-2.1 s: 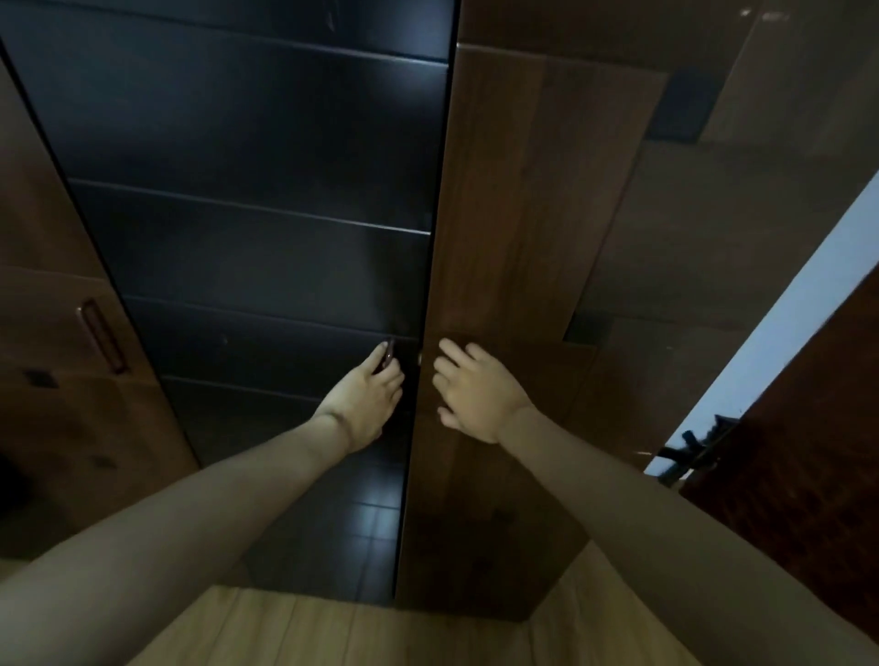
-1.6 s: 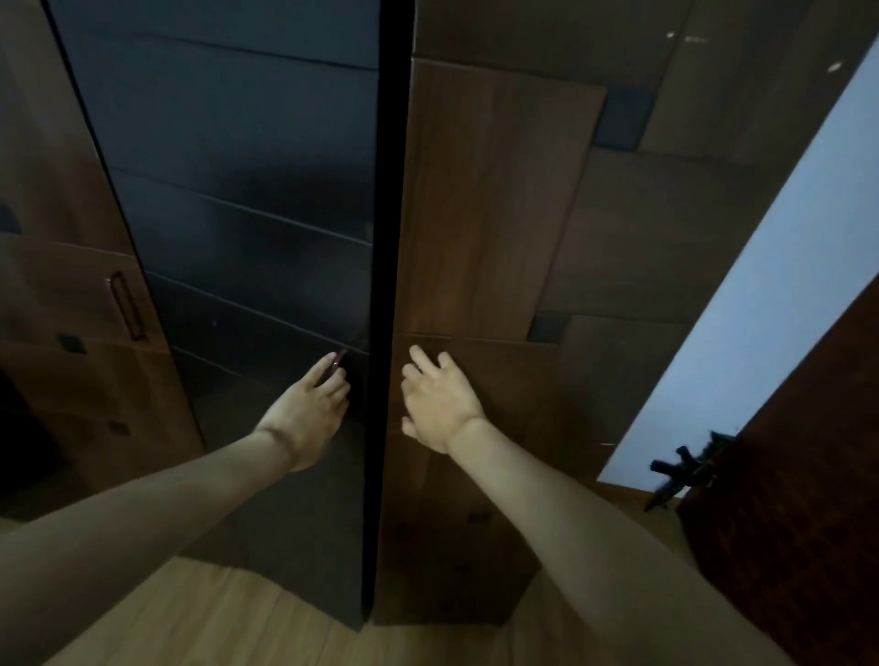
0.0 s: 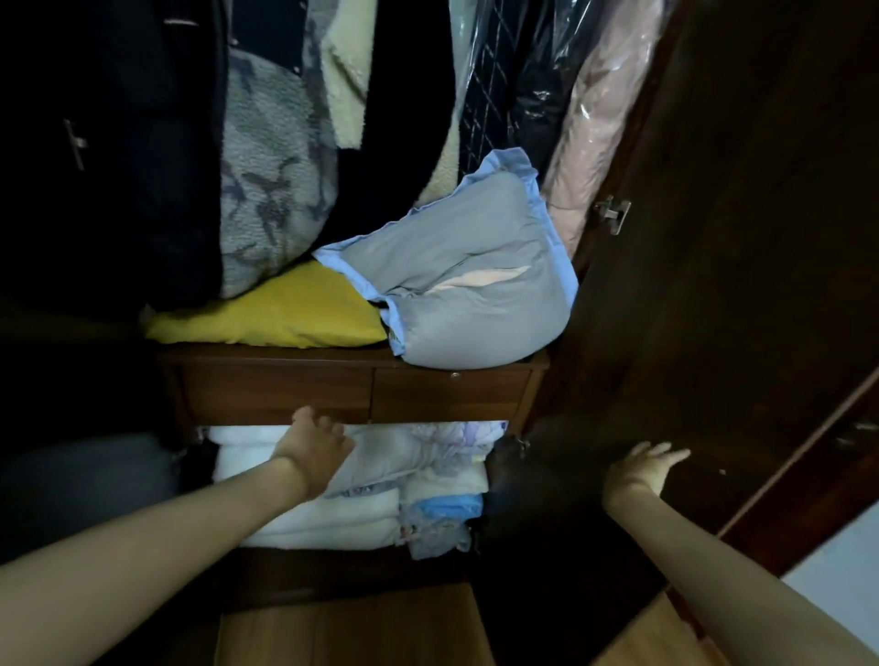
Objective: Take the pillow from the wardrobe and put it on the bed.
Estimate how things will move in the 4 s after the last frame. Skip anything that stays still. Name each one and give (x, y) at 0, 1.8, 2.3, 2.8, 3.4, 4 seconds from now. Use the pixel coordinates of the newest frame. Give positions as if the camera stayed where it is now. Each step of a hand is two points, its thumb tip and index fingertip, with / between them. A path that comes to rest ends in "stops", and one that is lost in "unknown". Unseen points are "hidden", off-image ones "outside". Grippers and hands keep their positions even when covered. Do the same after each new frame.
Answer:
brown wooden wardrobe door: (700, 316) (679, 218) stops
beige woven pillow with blue trim: (467, 272) hidden (486, 345) (479, 368) (483, 378) (519, 405)

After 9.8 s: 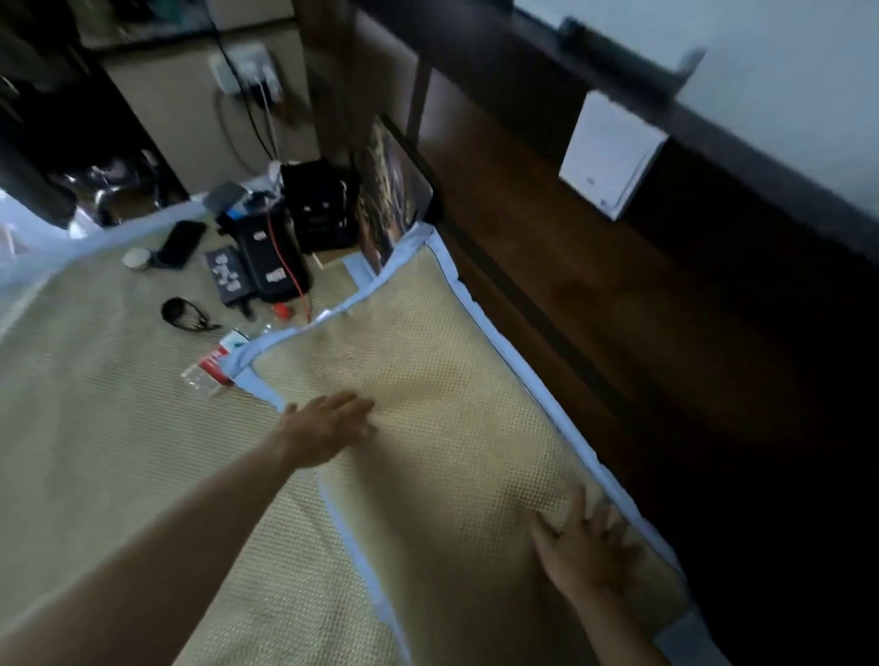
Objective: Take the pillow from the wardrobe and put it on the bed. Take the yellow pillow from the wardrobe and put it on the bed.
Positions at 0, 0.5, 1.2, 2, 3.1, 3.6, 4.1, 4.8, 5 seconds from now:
beige woven pillow with blue trim: (453, 460) (441, 467) (436, 481) stops
left hand: (369, 427)/(369, 394) (10, 661)/(78, 531) unknown
right hand: (530, 506)/(580, 486) outside/(491, 607) unknown

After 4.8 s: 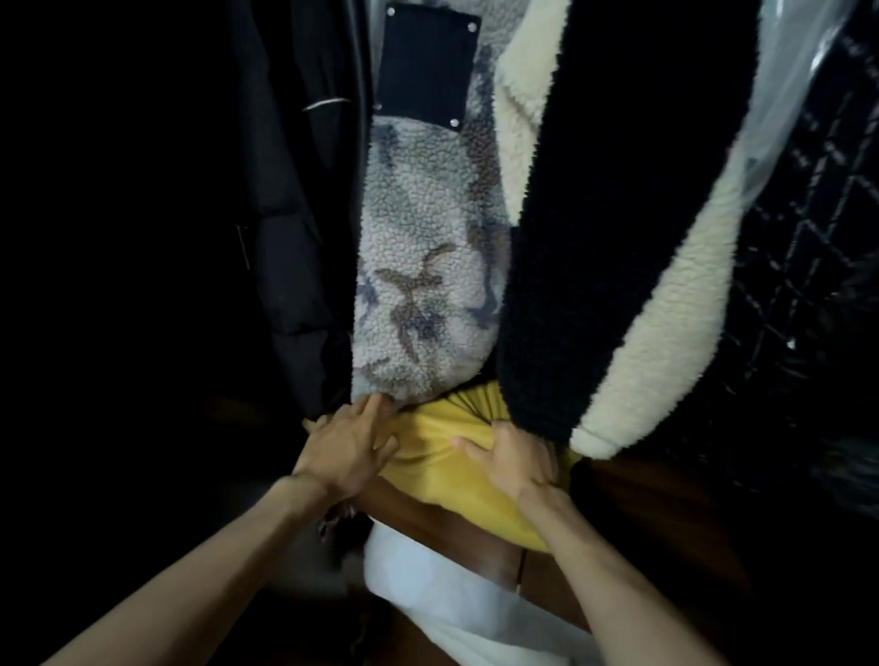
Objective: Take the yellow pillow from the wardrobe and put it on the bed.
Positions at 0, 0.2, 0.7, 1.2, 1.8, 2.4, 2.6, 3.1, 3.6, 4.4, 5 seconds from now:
yellow pillow: (446, 460) (464, 499) (481, 542) (494, 555) outside outside hidden hidden hidden hidden hidden
left hand: (400, 436)/(387, 403) (439, 426)/(408, 388) (435, 489)/(362, 453) (442, 491)/(388, 499) outside/(247, 656) unknown
right hand: (455, 439)/(495, 444) (475, 485)/(521, 494) (476, 533)/(542, 484) (469, 493)/(529, 481) (336, 635)/(397, 572) outside unknown

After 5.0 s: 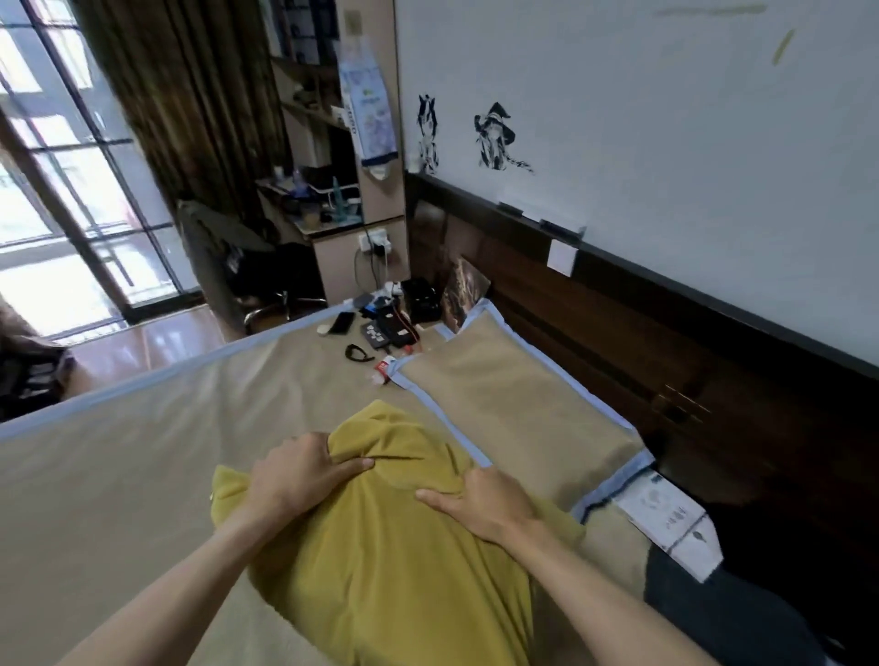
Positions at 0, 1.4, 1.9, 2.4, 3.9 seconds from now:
yellow pillow: (391, 542) (480, 298) (474, 311) (531, 297) (564, 311)
left hand: (380, 460)/(340, 462) (437, 247)/(437, 257) (399, 316)/(394, 299) (533, 254)/(509, 271) (552, 275)/(553, 268)
right hand: (416, 495)/(470, 512) (554, 275)/(592, 278) (492, 264)/(515, 277) (542, 262)/(563, 261) (570, 295)/(586, 290)

